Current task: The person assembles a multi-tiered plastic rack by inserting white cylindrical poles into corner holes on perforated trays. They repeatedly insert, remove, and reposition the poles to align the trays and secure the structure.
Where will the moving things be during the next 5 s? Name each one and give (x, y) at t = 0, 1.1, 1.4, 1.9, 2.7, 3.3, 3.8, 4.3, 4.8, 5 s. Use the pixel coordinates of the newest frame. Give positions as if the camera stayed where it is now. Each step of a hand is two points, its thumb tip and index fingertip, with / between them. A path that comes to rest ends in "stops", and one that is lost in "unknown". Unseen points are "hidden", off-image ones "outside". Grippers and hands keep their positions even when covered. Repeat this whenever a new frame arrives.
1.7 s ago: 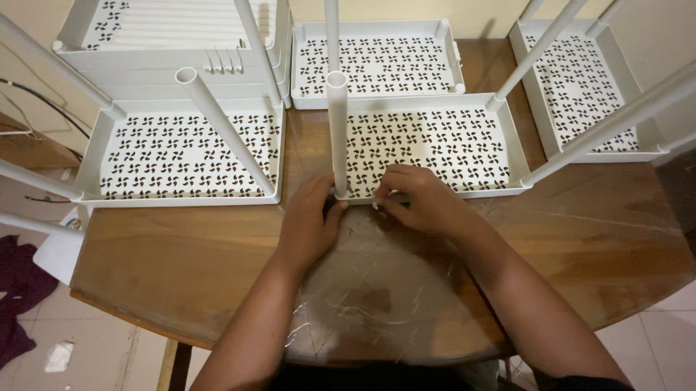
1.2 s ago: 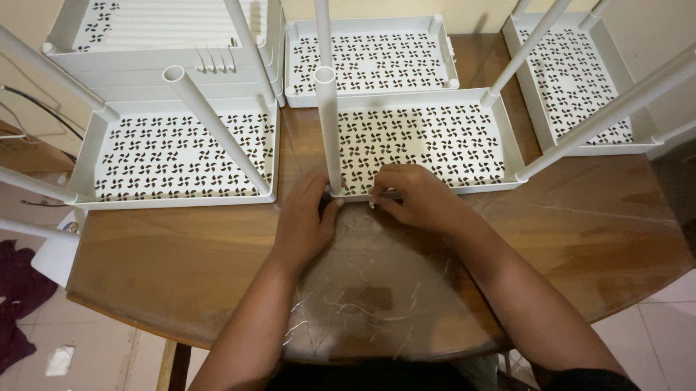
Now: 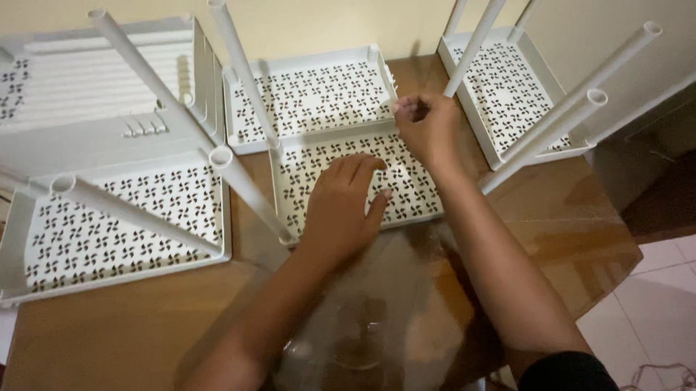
small white plastic hook: hidden hidden hidden hidden (392, 58) (400, 137) (406, 184) (439, 213) stops
left hand: (387, 194)/(380, 167) (391, 172)/(378, 123) (393, 174)/(378, 125) (392, 175)/(378, 125) (393, 171)/(378, 122) (401, 152)/(389, 135) (400, 193)/(398, 180) (420, 242)/(421, 212) (415, 248)/(420, 215) (415, 247)/(420, 215)
right hand: (397, 108)/(400, 108) (394, 90)/(401, 92) (394, 89)/(399, 92) (395, 87)/(406, 72) (390, 62)/(398, 59) (402, 136)/(411, 143) (415, 189)/(409, 178) (443, 216)/(438, 207) stops

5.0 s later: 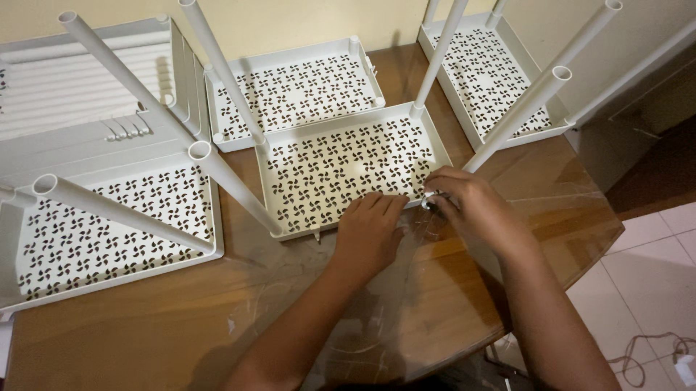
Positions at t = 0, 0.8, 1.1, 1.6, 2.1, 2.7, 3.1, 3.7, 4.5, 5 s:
small white plastic hook: (427, 200) (426, 208) (426, 208) (425, 208) (424, 210) stops
left hand: (402, 233)/(405, 200) (402, 233)/(405, 204) (380, 220)/(401, 202) (392, 227)/(417, 200) (366, 261)/(381, 219) (325, 281)/(333, 252) (332, 273)/(345, 245) (387, 174)/(374, 130) (381, 161)/(359, 111) (382, 163)/(359, 113)
right hand: (432, 199)/(424, 188) (478, 195)/(448, 194) (513, 175)/(489, 186) (460, 209)/(448, 209) (430, 221)/(421, 219) (376, 226)/(365, 216) (368, 120)/(373, 118) (377, 70)/(384, 61) (377, 69)/(377, 63) (377, 67)/(373, 57)

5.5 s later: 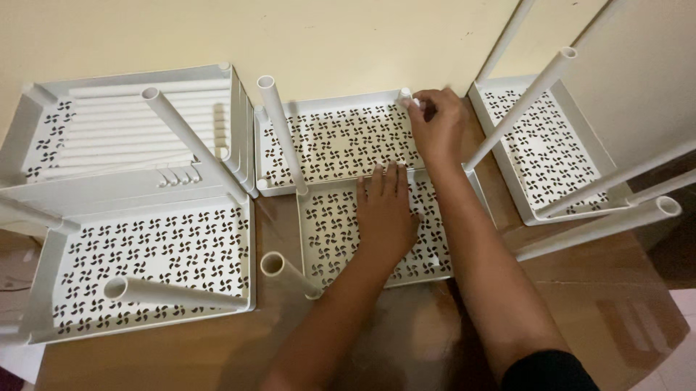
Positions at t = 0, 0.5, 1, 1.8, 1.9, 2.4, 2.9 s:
small white plastic hook: (414, 102) (411, 147) (391, 295) (136, 365) (109, 376) (83, 331) (62, 339)
left hand: (417, 216)/(399, 164) (433, 201)/(399, 157) (399, 301)/(395, 274) (154, 370)/(143, 348) (123, 379)/(115, 354) (76, 353)/(73, 330) (58, 344)/(52, 328)
right hand: (409, 102)/(417, 98) (412, 146)/(424, 149) (394, 271)/(402, 265) (136, 375)/(124, 357) (105, 384)/(92, 370) (80, 340)/(76, 329) (61, 343)/(65, 329)

